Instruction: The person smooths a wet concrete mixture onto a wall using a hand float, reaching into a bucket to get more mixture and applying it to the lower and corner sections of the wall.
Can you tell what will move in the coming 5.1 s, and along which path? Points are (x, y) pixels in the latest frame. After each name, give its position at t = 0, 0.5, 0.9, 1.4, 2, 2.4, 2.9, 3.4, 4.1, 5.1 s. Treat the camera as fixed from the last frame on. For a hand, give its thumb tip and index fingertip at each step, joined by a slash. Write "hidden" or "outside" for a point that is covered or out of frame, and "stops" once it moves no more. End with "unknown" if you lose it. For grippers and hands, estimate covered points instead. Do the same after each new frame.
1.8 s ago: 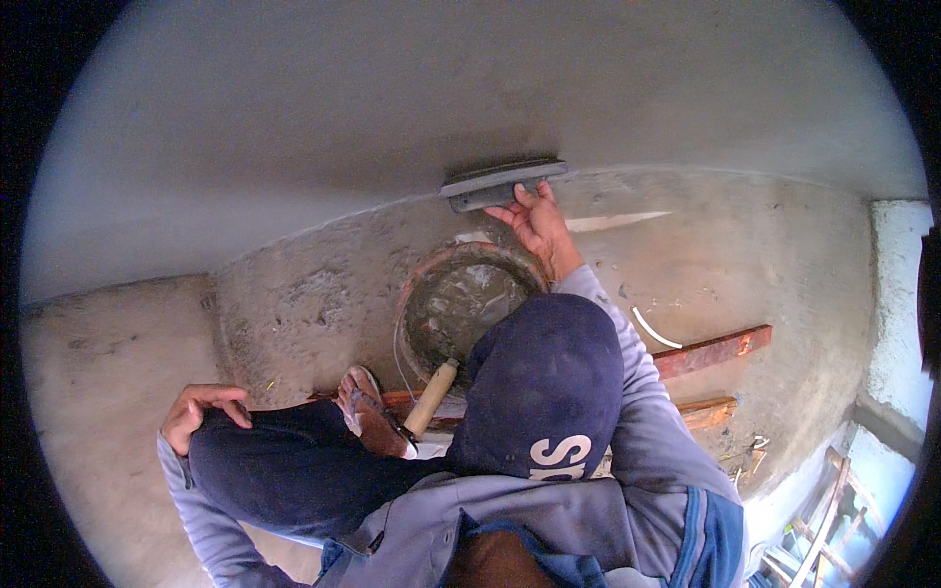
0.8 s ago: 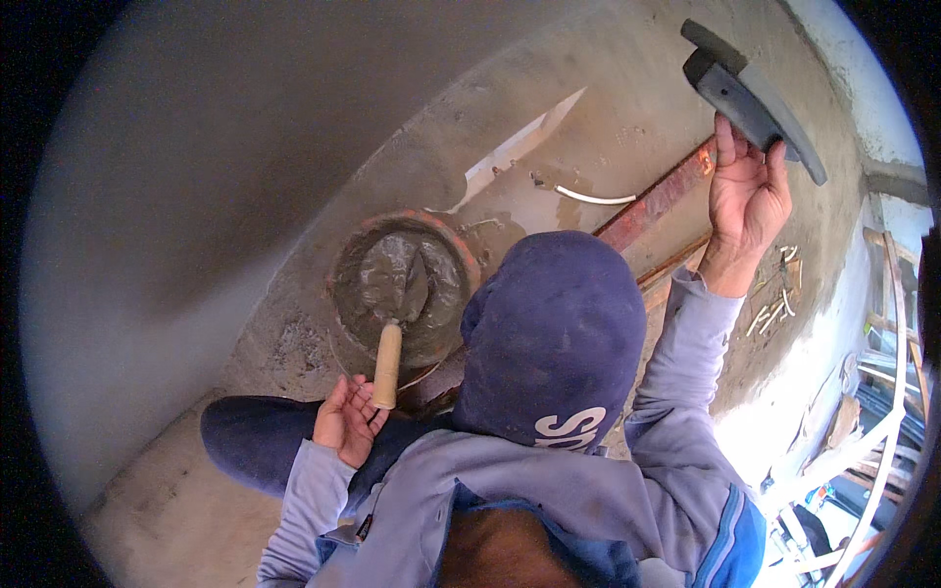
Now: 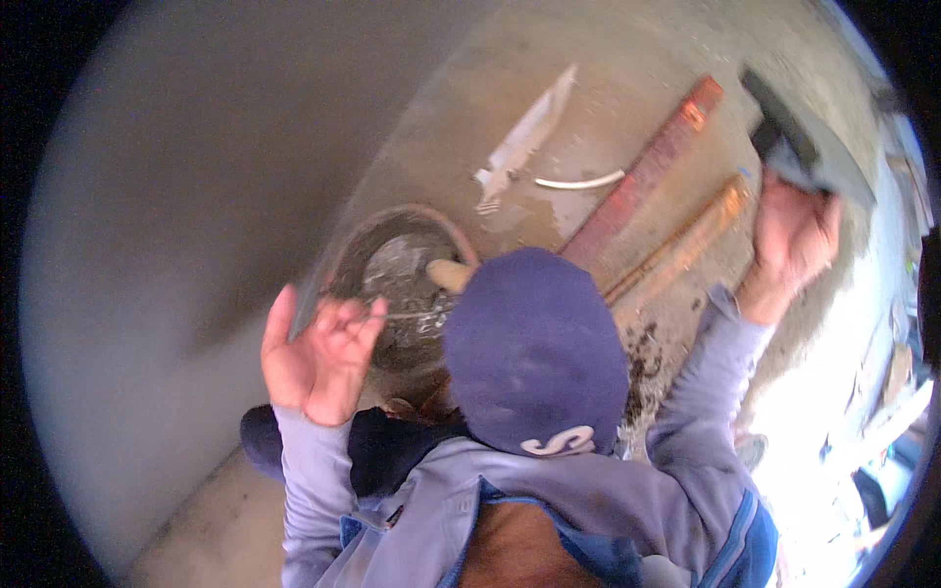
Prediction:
gray hand float: (804, 143) (818, 174) (801, 65) (335, 250) (336, 262) (336, 249) (304, 267) (170, 330) (353, 224) (312, 220)
red bucket of concrete mix: (401, 287) (538, 114) (568, 87) (553, 108) stops
wooden-handled trowel: (441, 273) (595, 121) (646, 97) (637, 113) stops
left hand: (291, 289)/(321, 307) (459, 44)/(474, 69) (572, 65)/(576, 78) (443, 486)/(445, 475) (407, 488)/(406, 473) stops
right hand: (844, 201)/(837, 154) (835, 208)/(829, 167) (834, 127)/(808, 82) (347, 252)/(349, 237) (339, 262)/(341, 260) (337, 253)/(347, 242) (304, 269)/(316, 252) (176, 334)/(174, 338) (353, 225)/(365, 215) (315, 214)/(311, 213)

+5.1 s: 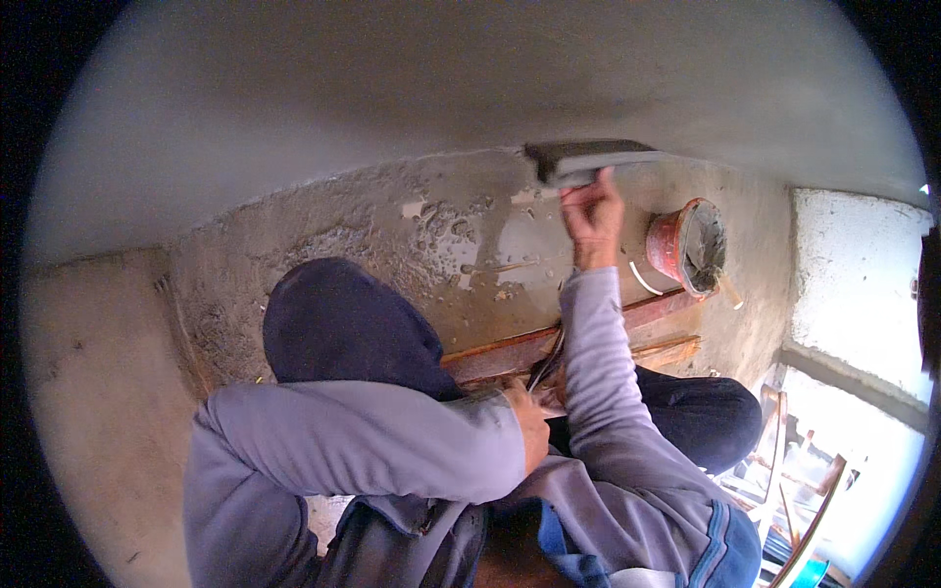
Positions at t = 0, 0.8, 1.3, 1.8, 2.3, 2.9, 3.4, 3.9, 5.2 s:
gray hand float: (591, 160) (498, 157) (510, 94) (572, 130) (318, 74) (317, 28) (697, 48) (540, 173) (524, 91)
left hand: (509, 456)/(502, 442) (488, 430)/(478, 418) (499, 436)/(491, 424) (486, 419)/(478, 410) (465, 437)/(458, 426) (473, 436)/(469, 423) (488, 434)/(482, 424) (492, 435)/(481, 428) (477, 432)/(477, 420)
right hand: (608, 165)/(599, 158) (507, 158)/(506, 160) (525, 123)/(537, 116) (582, 134)/(586, 131) (385, 139)/(430, 74) (418, 99)/(443, 40) (676, 78)/(714, 75) (543, 177)/(554, 175) (509, 112)/(532, 103)

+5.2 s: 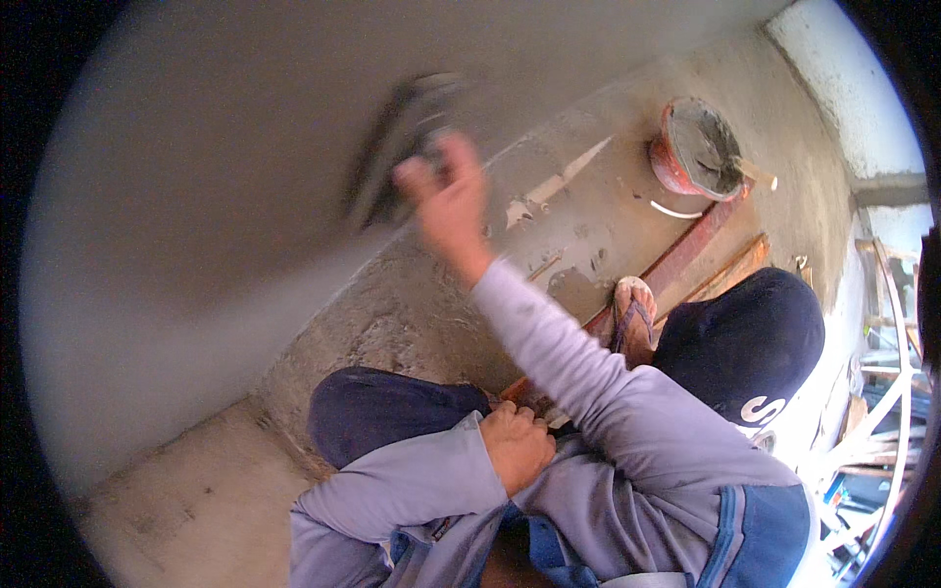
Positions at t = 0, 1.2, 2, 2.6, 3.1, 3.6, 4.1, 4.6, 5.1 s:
gray hand float: (409, 147) (486, 184) (486, 176) (433, 167) (465, 77) (473, 188) (390, 251) (387, 255) (320, 266)
left hand: (536, 452)/(536, 440) (540, 440)/(535, 431) (532, 443)/(533, 433) (526, 435)/(527, 425) (524, 439)/(531, 427) (531, 436)/(530, 427) (558, 467)/(544, 460) (553, 485)/(540, 476) (559, 477)/(546, 470)
right hand: (408, 175)/(425, 149) (494, 182)/(498, 176) (494, 175)/(493, 168) (438, 182)/(456, 154) (474, 98)/(489, 78) (480, 192)/(485, 186) (404, 257)/(408, 245) (395, 257)/(399, 244) (332, 267)/(350, 252)

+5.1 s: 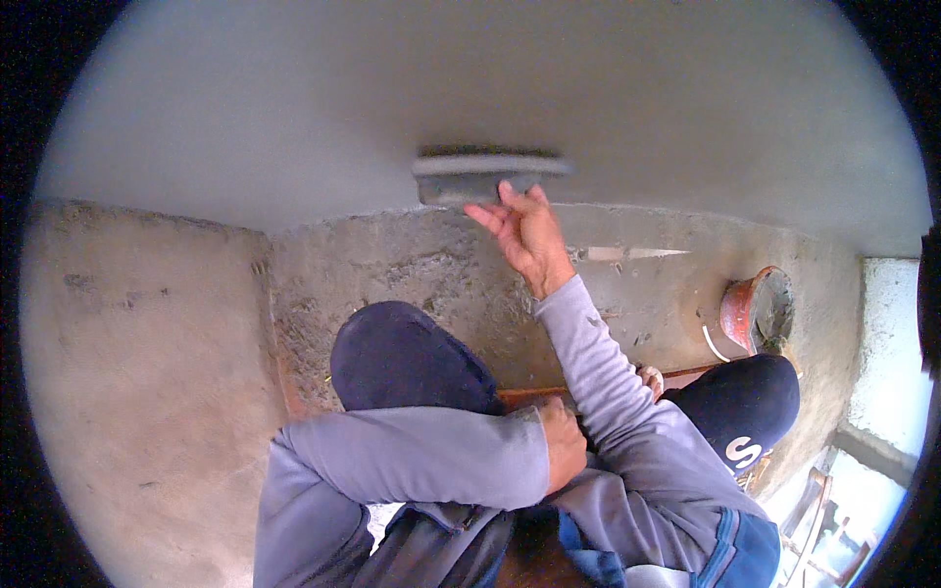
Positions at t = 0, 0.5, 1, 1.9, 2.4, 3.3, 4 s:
gray hand float: (490, 175) (535, 234) (536, 216) (604, 163) (461, 218) (441, 217) (416, 157)
left hand: (553, 464)/(544, 452) (564, 461)/(557, 452) (547, 461)/(539, 450) (540, 365)/(542, 349) (449, 263)/(447, 242) (425, 225)/(422, 225) (387, 173)/(400, 171)
right hand: (503, 184)/(517, 186) (546, 241)/(552, 234) (540, 221)/(547, 217) (653, 223)/(659, 191) (476, 245)/(480, 231) (685, 414)/(681, 388) (739, 413)/(739, 381)

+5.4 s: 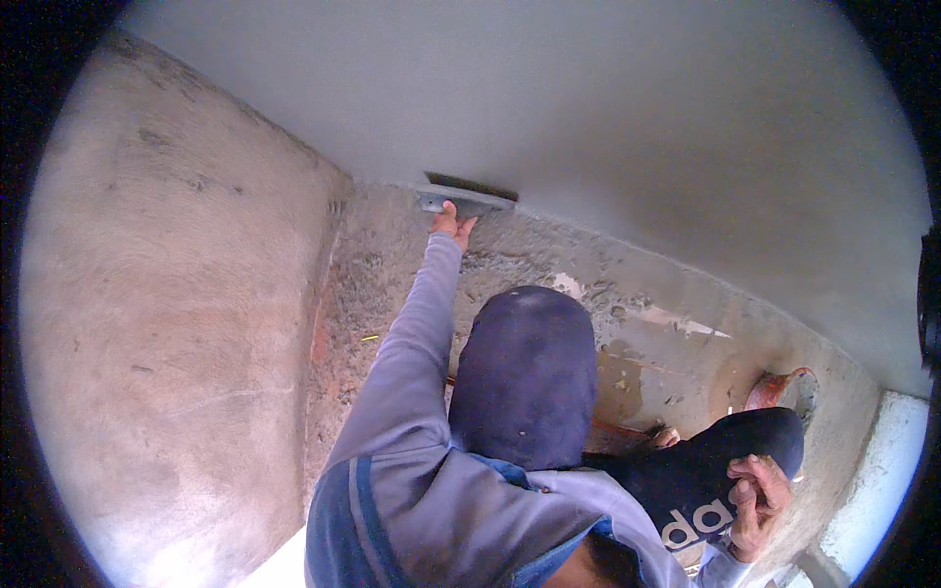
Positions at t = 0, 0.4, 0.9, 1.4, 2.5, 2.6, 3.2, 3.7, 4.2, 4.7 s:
gray hand float: (466, 196) (449, 112) (357, 184) (413, 200) (365, 79) (353, 56) (370, 209) (392, 189) (383, 179) (343, 141)
left hand: (446, 199)/(452, 202) (403, 120)/(422, 116) (330, 200)/(339, 185) (395, 204)/(401, 207) (320, 98)/(332, 90) (304, 79)/(318, 69) (354, 217)/(360, 212) (375, 199)/(379, 206) (365, 187)/(368, 193) (320, 152)/(328, 155)
right hand: (744, 487)/(754, 457) (744, 481)/(757, 451) (746, 479)/(758, 450) (734, 476)/(744, 443) (738, 452)/(747, 417) (739, 449)/(748, 413) (727, 451)/(732, 413) (707, 452)/(713, 418) (709, 447)/(710, 415) (721, 441)/(718, 408)

